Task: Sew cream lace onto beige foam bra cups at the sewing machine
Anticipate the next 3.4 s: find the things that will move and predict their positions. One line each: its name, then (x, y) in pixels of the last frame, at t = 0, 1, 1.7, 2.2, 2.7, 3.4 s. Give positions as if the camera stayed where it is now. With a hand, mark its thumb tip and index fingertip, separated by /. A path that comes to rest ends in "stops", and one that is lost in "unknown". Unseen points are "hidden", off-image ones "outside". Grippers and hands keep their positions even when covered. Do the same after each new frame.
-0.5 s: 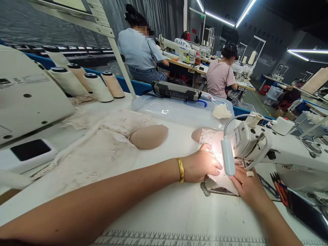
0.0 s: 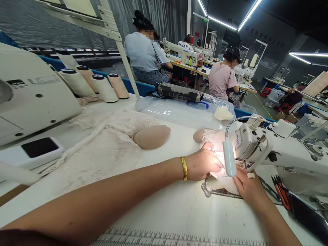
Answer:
beige bra cup with cream lace: (218, 161) (219, 161) (217, 147) (216, 144) (217, 150) (217, 150)
left hand: (211, 169)/(217, 174) (206, 170)/(215, 175) (213, 177)/(211, 180) (217, 176)/(212, 180) (215, 148)/(221, 149) (220, 129)/(219, 130)
right hand: (235, 175)/(227, 166) (241, 173)/(237, 171) (235, 180)/(230, 179) (231, 182)/(225, 181) (232, 178)/(226, 173) (231, 176)/(225, 174)

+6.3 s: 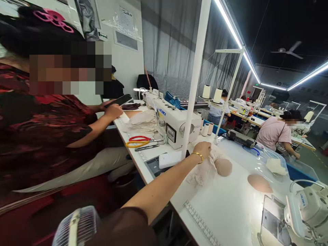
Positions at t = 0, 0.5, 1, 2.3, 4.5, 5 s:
beige bra cup with cream lace: (204, 167) (205, 161) (211, 161) stops
beige bra cup with cream lace: hidden hidden hidden (263, 209) (263, 211) (261, 221)
left hand: (213, 148)/(210, 146) (214, 132)/(211, 130) (257, 191)/(255, 180) (270, 197)/(267, 190) unknown

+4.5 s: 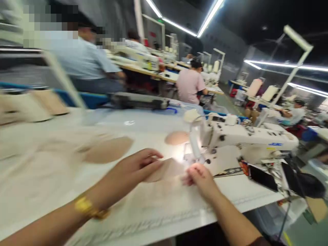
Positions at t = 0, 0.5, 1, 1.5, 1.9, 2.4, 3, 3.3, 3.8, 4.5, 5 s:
beige bra cup with cream lace: (167, 174) (165, 185) (160, 212) (168, 189) (173, 181) (170, 180) (175, 171) (181, 167) (179, 163) (174, 182) (181, 188)
right hand: (185, 168)/(186, 176) (179, 183)/(184, 185) (184, 196)/(187, 200) (189, 180)/(181, 183) (197, 174)/(186, 177) (199, 179)/(187, 183) (199, 175)/(191, 175) (202, 171)/(196, 173) (202, 170)/(199, 174) (187, 178)/(194, 164) (194, 199)/(203, 179)

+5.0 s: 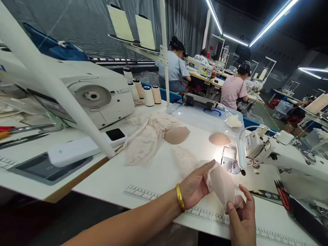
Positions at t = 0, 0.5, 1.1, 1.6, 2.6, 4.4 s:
beige bra cup with cream lace: (222, 184) (221, 184) (219, 198) (223, 195) (226, 185) (232, 171)
left hand: (217, 161)/(218, 167) (223, 168)/(222, 169) (215, 194)/(214, 198) unknown
right hand: (232, 201)/(240, 186) (230, 201)/(238, 186) (236, 181)/(229, 179) (241, 184)/(233, 181) (242, 180)/(232, 173) (246, 176)/(241, 168)

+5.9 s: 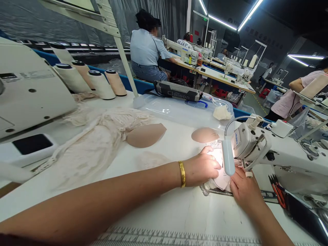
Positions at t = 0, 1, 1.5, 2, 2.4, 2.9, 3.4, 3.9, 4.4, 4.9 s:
beige bra cup with cream lace: (219, 171) (219, 170) (218, 164) (217, 159) (216, 149) (213, 152) stops
cream lace piece: (151, 161) (151, 161) (151, 161) (151, 161) (151, 161) (155, 188) (165, 217) (173, 203) (181, 185) (185, 190)
right hand: (235, 179)/(225, 171) (236, 175)/(233, 168) (234, 184)/(226, 183) (231, 181)/(223, 178) (231, 178)/(222, 172) (230, 181)/(223, 177) (194, 197)/(192, 178) (204, 188)/(202, 194) (208, 182)/(203, 192) (220, 177)/(208, 178)

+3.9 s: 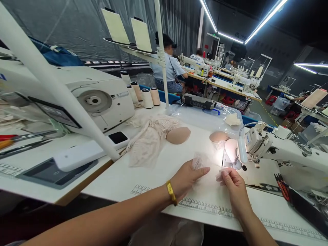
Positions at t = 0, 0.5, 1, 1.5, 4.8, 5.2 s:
cream lace piece: (208, 174) (208, 168) (210, 171) (209, 183) (218, 146) (217, 165)
left hand: (212, 169)/(209, 169) (222, 138)/(222, 137) (216, 147)/(215, 149) (221, 185)/(232, 172) (222, 156)/(227, 159) (218, 172)/(220, 177)
right hand: (223, 172)/(220, 178) (225, 170)/(220, 178) (233, 167)/(224, 169) (226, 178)/(223, 178) (239, 171)/(234, 171) (226, 181)/(229, 172)

